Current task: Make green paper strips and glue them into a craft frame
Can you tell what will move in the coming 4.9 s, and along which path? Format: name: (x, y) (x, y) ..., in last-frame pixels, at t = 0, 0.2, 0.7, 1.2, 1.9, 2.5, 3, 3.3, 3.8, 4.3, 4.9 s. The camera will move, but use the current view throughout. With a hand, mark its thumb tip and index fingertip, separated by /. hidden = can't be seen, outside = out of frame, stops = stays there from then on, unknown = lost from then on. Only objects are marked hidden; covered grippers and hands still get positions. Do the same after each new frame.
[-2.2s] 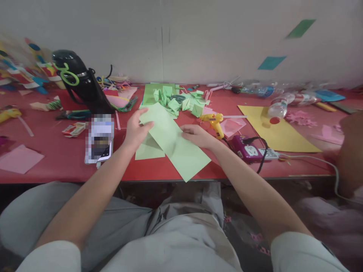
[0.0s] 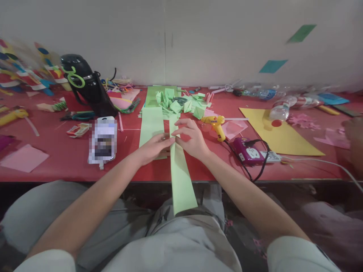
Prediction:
light green paper strip with lengthwise folds: (179, 162) (178, 161) (174, 166) (170, 173) (170, 175) (168, 176) (168, 178) (170, 179) (173, 174) (166, 168) (169, 176)
left hand: (177, 138)/(175, 138) (177, 140)/(175, 137) (180, 140)/(181, 141) (166, 123)/(176, 133) (174, 130)/(171, 138) (175, 132)/(172, 140) (177, 133)/(173, 142) (178, 134)/(175, 141) (178, 140)/(175, 147) (179, 140)/(173, 143) (176, 134)/(174, 138)
right hand: (175, 136)/(171, 137) (177, 133)/(172, 132) (179, 130)/(181, 130) (176, 135)/(178, 133) (176, 132)/(179, 135) (176, 131)/(177, 134) (176, 132)/(177, 133) (177, 131)/(178, 133) (181, 128)/(182, 130) (182, 128)/(184, 129) (177, 132)/(178, 134)

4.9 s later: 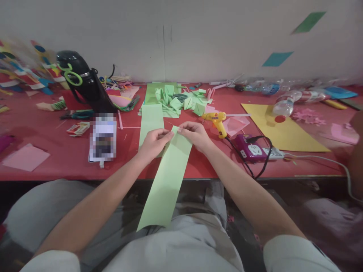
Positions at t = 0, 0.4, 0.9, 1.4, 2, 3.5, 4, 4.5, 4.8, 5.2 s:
light green paper strip with lengthwise folds: (169, 174) (169, 177) (169, 178) (170, 180) (169, 182) (170, 162) (169, 159) (168, 156) (168, 151) (172, 148)
left hand: (176, 132)/(174, 136) (175, 134)/(171, 134) (175, 135)/(171, 134) (176, 135)/(172, 135) (178, 135)/(174, 138) (177, 147)/(173, 144) (175, 147)/(169, 145) (168, 150)/(164, 146) (160, 153)/(158, 148) (156, 156)/(155, 152)
right hand: (176, 129)/(178, 131) (174, 132)/(174, 134) (174, 133)/(174, 135) (174, 132)/(174, 135) (173, 133)/(175, 136) (186, 120)/(189, 124) (189, 118)/(191, 122) (190, 116)/(192, 120) (194, 114)/(195, 118) (199, 112)/(200, 115)

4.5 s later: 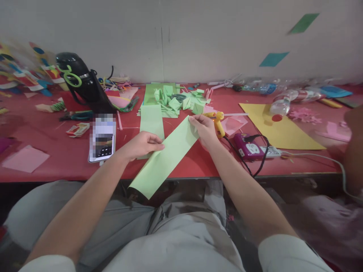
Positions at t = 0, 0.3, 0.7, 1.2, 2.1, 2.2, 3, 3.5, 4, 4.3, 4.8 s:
light green paper strip with lengthwise folds: (167, 156) (168, 151) (171, 148) (177, 138) (184, 129) (184, 129) (173, 114) (162, 116) (172, 147) (174, 150) (166, 145)
left hand: (167, 150)/(163, 146) (159, 153)/(157, 148) (156, 156)/(154, 152) (165, 157)/(157, 155) (178, 147)/(168, 148) (177, 145)/(169, 147) (153, 126)/(148, 128) (131, 116)/(126, 117) (147, 132)/(145, 130) (158, 137)/(157, 138) (143, 129)/(141, 131)
right hand: (189, 116)/(191, 120) (193, 114)/(194, 118) (198, 112)/(199, 115) (192, 95)/(195, 100) (182, 89)/(186, 89) (184, 89)/(187, 89) (195, 79)/(197, 83) (194, 92)/(194, 96) (155, 129)/(160, 134) (157, 136)/(162, 141) (181, 136)/(184, 140)

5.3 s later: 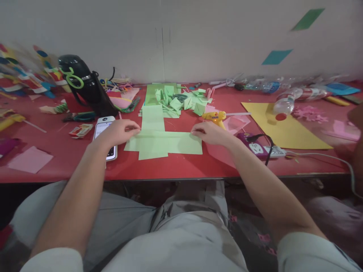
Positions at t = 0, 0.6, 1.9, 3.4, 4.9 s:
light green paper strip with lengthwise folds: (164, 142) (170, 144) stops
left hand: (143, 131)/(142, 130) (167, 136)/(170, 138) (160, 145)/(161, 141) (177, 154)/(174, 137) (174, 153)/(171, 138)
right hand: (193, 133)/(192, 138) (184, 134)/(181, 137) (191, 141)/(184, 138) (188, 149)/(188, 137) (176, 148)/(177, 136)

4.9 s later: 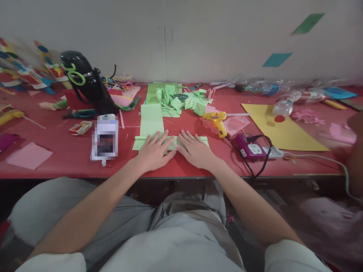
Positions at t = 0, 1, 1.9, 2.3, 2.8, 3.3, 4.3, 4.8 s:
left hand: (175, 152)/(172, 137) (164, 151)/(166, 136) (157, 139)/(158, 139) (156, 138)/(157, 138) (153, 141)/(157, 143) (171, 154)/(167, 140) (167, 157)/(161, 139) (158, 143)/(162, 144)
right hand: (177, 147)/(178, 135) (167, 148)/(168, 135) (193, 137)/(193, 140) (183, 137)/(182, 136) (190, 140)/(184, 141) (185, 146)/(182, 144) (196, 144)/(195, 137) (188, 140)/(186, 140)

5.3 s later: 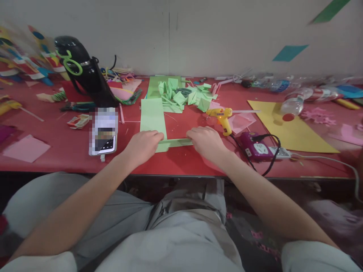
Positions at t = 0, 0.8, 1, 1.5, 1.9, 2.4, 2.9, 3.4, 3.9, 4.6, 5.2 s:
light green paper strip with lengthwise folds: (174, 142) (173, 143) (173, 144) (178, 143) (172, 144) (178, 140) (183, 141) stops
yellow hot glue gun: (223, 117) (223, 117) (223, 117) (223, 117) (223, 117) (223, 117) (223, 117) (223, 117) (223, 117) (219, 114) (199, 109)
left hand: (155, 142)/(161, 143) (172, 161)/(170, 144) (169, 162)/(168, 144) (166, 146)/(168, 149) (167, 146)/(165, 146) (182, 140)/(178, 138) (160, 147)/(159, 146) (180, 131)/(183, 124) (182, 135)/(184, 123) stops
right hand: (196, 139)/(190, 141) (187, 152)/(183, 140) (196, 150)/(193, 139) (201, 140)/(195, 138) (197, 128)/(192, 131) (180, 128)/(177, 129) (178, 137)/(177, 129) (181, 134)/(179, 130) (185, 168)/(184, 147) (213, 122)/(217, 117) (197, 119)/(201, 114)

